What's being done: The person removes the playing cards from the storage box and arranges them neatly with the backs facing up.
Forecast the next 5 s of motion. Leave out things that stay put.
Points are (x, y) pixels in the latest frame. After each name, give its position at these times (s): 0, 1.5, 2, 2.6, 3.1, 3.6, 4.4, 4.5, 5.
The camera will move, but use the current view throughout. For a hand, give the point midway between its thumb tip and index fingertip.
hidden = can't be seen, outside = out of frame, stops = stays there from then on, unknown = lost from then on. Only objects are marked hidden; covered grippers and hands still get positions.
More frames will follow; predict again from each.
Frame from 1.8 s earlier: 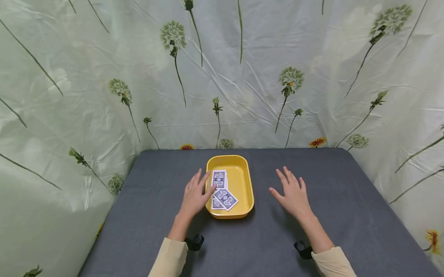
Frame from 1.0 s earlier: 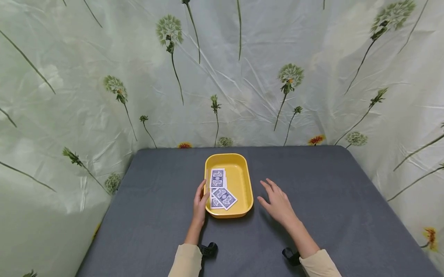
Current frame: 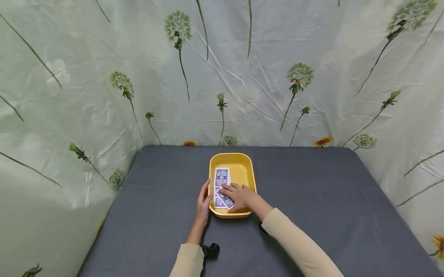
blue-backed playing card: (227, 198) (228, 197) (228, 195) (231, 193) (231, 193) (231, 193) (258, 174) (264, 175) (268, 189)
right hand: (221, 202) (222, 198) (226, 199) (229, 197) (231, 197) (229, 197) (254, 176) (260, 177) (264, 191)

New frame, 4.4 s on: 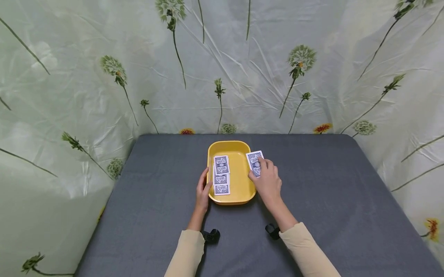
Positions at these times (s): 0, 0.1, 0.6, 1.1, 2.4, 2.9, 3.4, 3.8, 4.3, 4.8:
blue-backed playing card: (257, 163) (263, 164) (267, 177) (267, 180) stops
right hand: (253, 165) (259, 166) (262, 179) (261, 183) (224, 157) (215, 163) (217, 171) (220, 170) stops

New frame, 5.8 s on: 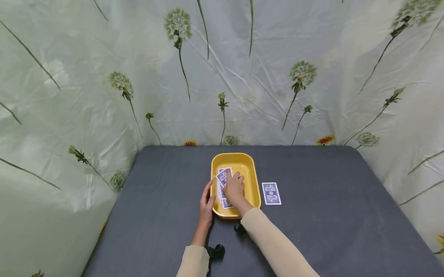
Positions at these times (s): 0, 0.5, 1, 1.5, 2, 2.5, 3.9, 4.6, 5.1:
right hand: (223, 180) (222, 180) (223, 186) (224, 185) (222, 182) (222, 184) (227, 200) (222, 200) (222, 202)

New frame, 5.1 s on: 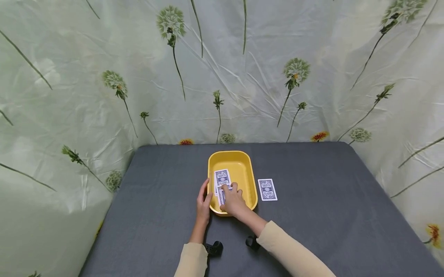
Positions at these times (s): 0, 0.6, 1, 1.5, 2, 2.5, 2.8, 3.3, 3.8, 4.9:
blue-backed playing card: (225, 195) (252, 172) (288, 182) (289, 188) stops
blue-backed playing card: hidden hidden hidden hidden hidden hidden hidden hidden (228, 196) (245, 163)
right hand: (219, 199) (243, 170) (282, 178) (281, 185) (251, 166) (219, 184) (217, 195) (220, 200) (222, 201) (239, 166)

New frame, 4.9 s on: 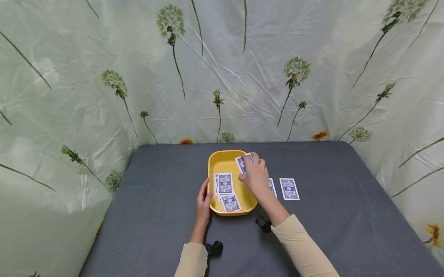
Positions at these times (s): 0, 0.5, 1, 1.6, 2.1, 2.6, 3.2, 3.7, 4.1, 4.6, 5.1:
blue-backed playing card: (245, 163) (296, 169) (310, 188) stops
right hand: (240, 165) (290, 170) (307, 190) (307, 186) (266, 162) (233, 162) (214, 179) (217, 184) (222, 186) (228, 194) (228, 194)

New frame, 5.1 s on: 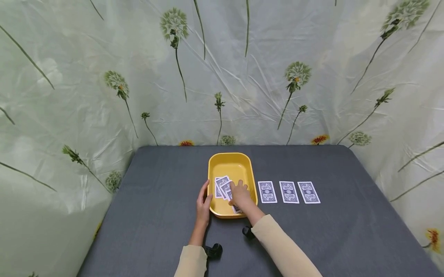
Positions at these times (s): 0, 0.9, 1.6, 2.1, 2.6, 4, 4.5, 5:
blue-backed playing card: hidden hidden (236, 200) (236, 200) (237, 199) (240, 176) (311, 172) (326, 188)
right hand: (228, 196) (229, 196) (230, 200) (231, 201) (231, 199) (236, 178) (307, 174) (325, 190)

